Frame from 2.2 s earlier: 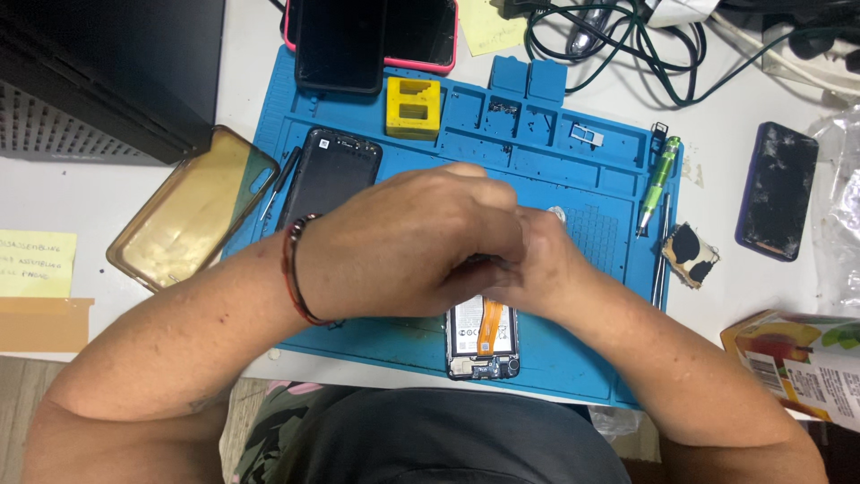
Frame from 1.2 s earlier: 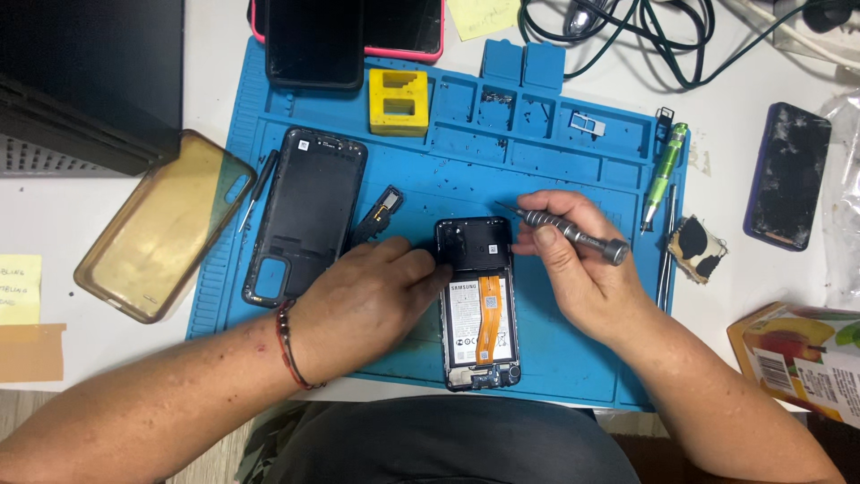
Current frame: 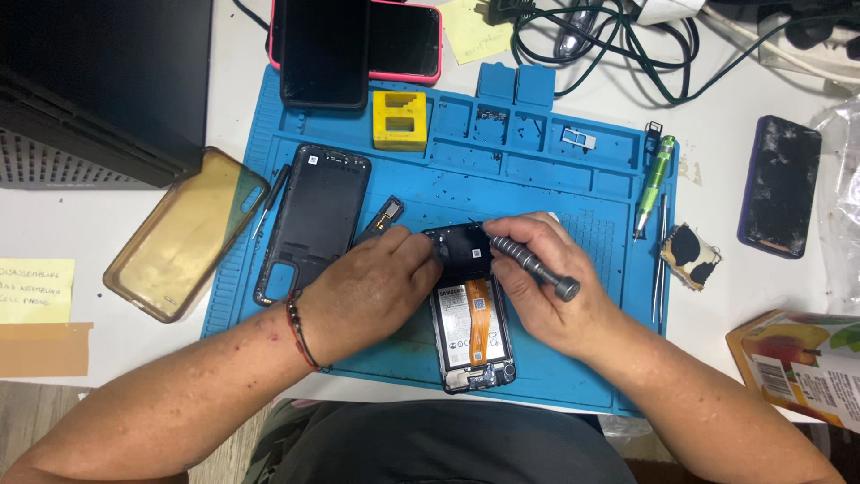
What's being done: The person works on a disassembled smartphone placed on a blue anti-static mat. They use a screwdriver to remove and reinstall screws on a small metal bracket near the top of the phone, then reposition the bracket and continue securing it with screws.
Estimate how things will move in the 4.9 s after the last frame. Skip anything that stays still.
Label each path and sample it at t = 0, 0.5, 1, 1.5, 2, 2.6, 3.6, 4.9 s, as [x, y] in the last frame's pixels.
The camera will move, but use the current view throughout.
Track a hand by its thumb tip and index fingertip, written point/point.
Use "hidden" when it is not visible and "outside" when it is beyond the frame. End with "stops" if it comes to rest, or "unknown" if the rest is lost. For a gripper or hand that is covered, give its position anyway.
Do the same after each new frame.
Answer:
gray metal precision screwdriver: [527, 262] [518, 272] [509, 277] [492, 287] [478, 287] [493, 283] [468, 270] [462, 287]
opened smartphone with exposed battery and orange ribbon cable: [468, 308] [468, 307] [469, 306] [466, 308] [466, 308] [461, 307] [455, 307] [443, 305]
left hand: [429, 273]/[431, 266] [433, 279]/[436, 270] [432, 274]/[437, 264] [426, 276]/[431, 266] [422, 286]/[424, 272] [428, 277]/[430, 277] [418, 272]/[421, 266] [432, 313]/[459, 284]
right hand: [497, 255]/[490, 221] [488, 266]/[481, 231] [481, 272]/[473, 235] [470, 285]/[455, 249] [460, 288]/[445, 255] [469, 281]/[453, 245] [445, 275]/[440, 258] [441, 298]/[461, 283]

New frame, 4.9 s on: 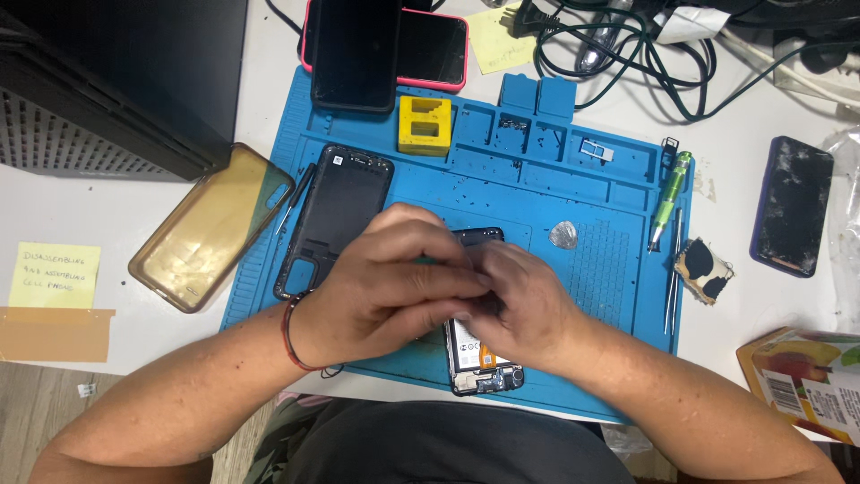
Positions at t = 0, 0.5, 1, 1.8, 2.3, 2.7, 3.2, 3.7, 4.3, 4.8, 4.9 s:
gray metal precision screwdriver: [484, 290] [455, 273] [450, 268] [504, 229] [497, 225] [498, 226] [497, 225] [498, 223] [493, 243] [486, 260] [492, 256]
left hand: [459, 313]/[486, 286] [455, 294]/[465, 268] [453, 287]/[461, 257] [444, 267]/[447, 261] [446, 259]/[439, 261] [450, 256]/[442, 258] [452, 259]/[445, 257] [444, 260]/[439, 260] [433, 263]/[438, 263] stops
right hand: [459, 301]/[479, 287] [489, 234]/[508, 186] [508, 211]/[517, 170] [478, 251]/[480, 223] [471, 243]/[473, 217] [471, 244]/[473, 219] [471, 245]/[473, 218] [472, 245]/[473, 217] [469, 257]/[470, 232] [461, 268]/[462, 244] [473, 264]/[472, 244]

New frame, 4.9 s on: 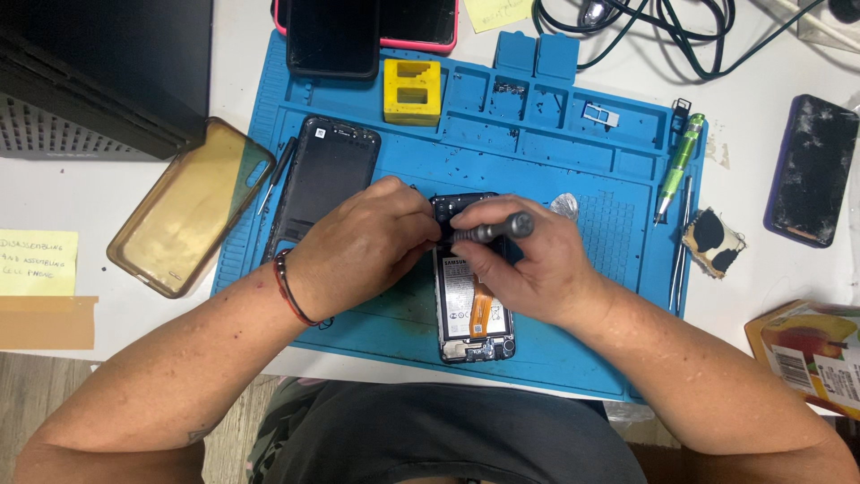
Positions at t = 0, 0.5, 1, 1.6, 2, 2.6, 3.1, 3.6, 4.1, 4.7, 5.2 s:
gray metal precision screwdriver: [485, 233] [559, 170] [565, 150] [522, 157] [518, 159] [524, 177] [510, 202] [509, 208] [511, 209] [518, 204] [520, 204]
left hand: [427, 244]/[432, 240] [431, 255]/[436, 252] [426, 255]/[430, 256] [417, 250]/[407, 245] [417, 249]/[405, 244] [421, 221]/[429, 192] [436, 229]/[438, 207] [439, 227]/[441, 218] [440, 221]/[444, 216] stops
right hand: [465, 241]/[463, 220] [518, 179]/[522, 163] [530, 156]/[533, 139] [497, 163]/[498, 141] [492, 165]/[493, 143] [499, 186]/[495, 160] [491, 213]/[487, 181] [489, 217]/[485, 190] [489, 218]/[486, 193] [498, 215]/[493, 191] [500, 214]/[497, 190]

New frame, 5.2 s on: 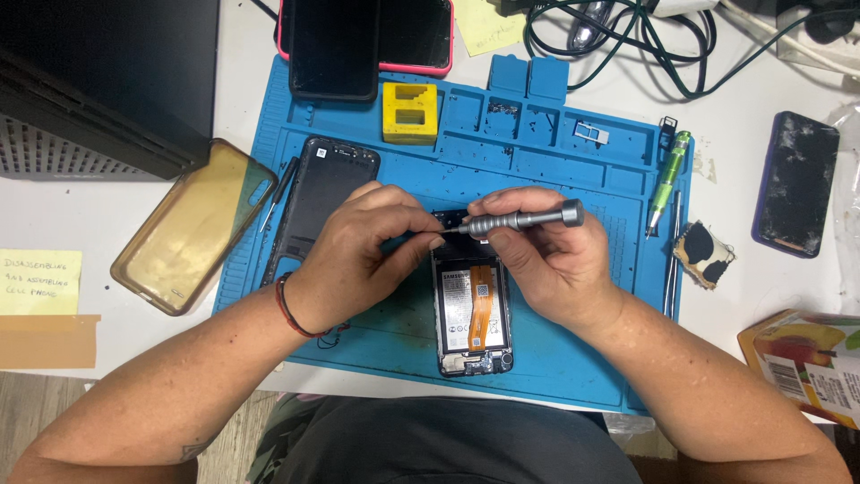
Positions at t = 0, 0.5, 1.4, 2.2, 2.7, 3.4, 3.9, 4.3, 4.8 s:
gray metal precision screwdriver: [515, 221] [516, 222] [516, 226] [522, 234] [571, 195] [550, 234] [543, 235] [540, 237] [542, 225]
left hand: [439, 234]/[442, 232] [438, 236]/[440, 230] [442, 239]/[444, 230] [426, 262]/[437, 257] [440, 281]/[464, 250] [466, 274]/[474, 254] stops
right hand: [496, 231]/[493, 207] [497, 232]/[494, 208] [496, 234]/[492, 212] [491, 240]/[489, 226] [541, 206]/[539, 197] [519, 248]/[518, 237] [512, 251]/[512, 239] [510, 253]/[508, 239] [489, 233]/[537, 235]

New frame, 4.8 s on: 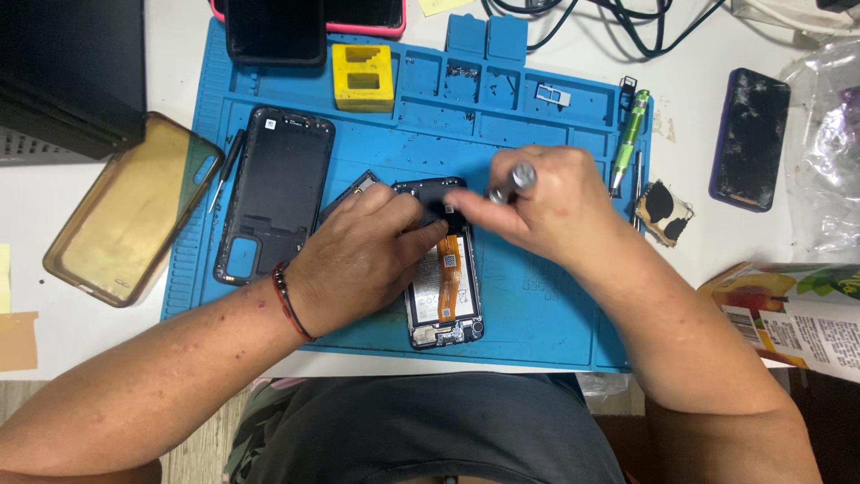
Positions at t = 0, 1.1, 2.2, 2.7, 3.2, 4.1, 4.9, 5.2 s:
gray metal precision screwdriver: [507, 190] [532, 159] [517, 170] [506, 184] [497, 183] [506, 177] [502, 178] [539, 137]
left hand: [430, 249]/[445, 225] [428, 251]/[440, 226] [428, 244]/[439, 226] [426, 247]/[440, 227] [534, 208]/[520, 176] [523, 192]/[524, 166] [520, 196]/[536, 157] [476, 159]/[479, 154]
right hand: [454, 201]/[503, 201] [504, 142]/[531, 178] [479, 160]/[512, 186] [463, 173]/[505, 196] [462, 189]/[492, 187] [507, 255]/[474, 114] [491, 208]/[487, 190] [507, 159]/[515, 144]

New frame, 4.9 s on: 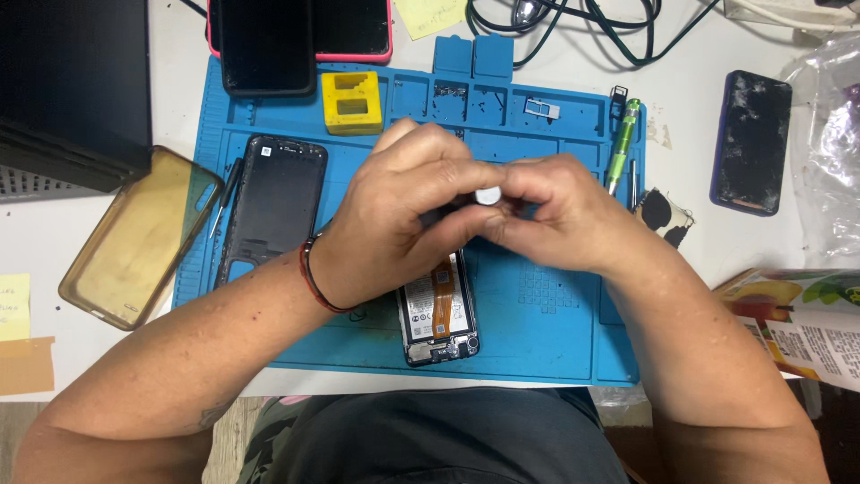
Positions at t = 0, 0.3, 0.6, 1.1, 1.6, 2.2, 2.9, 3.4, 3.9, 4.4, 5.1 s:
gray metal precision screwdriver: [482, 196] [519, 154] [514, 141] [478, 169] [472, 167] [474, 168] [536, 227] [521, 235] [510, 237] [507, 237] [478, 227]
left hand: [493, 217]/[509, 177] [455, 179]/[458, 174] [441, 261]/[442, 247] [433, 280]/[445, 236] [435, 280]/[446, 235] [437, 277]/[445, 237] [411, 273]/[404, 261] [424, 277]/[418, 265] [432, 281]/[419, 271] [437, 284]/[420, 273] [480, 247]/[496, 221]
right hand: [477, 224]/[473, 207] [489, 177]/[496, 162] [501, 144]/[490, 131] [454, 173]/[454, 153] [451, 174]/[448, 157] [455, 173]/[452, 159] [511, 229]/[508, 215] [497, 235]/[493, 222] [484, 237]/[486, 224] [481, 236]/[482, 225] [477, 251]/[467, 182]

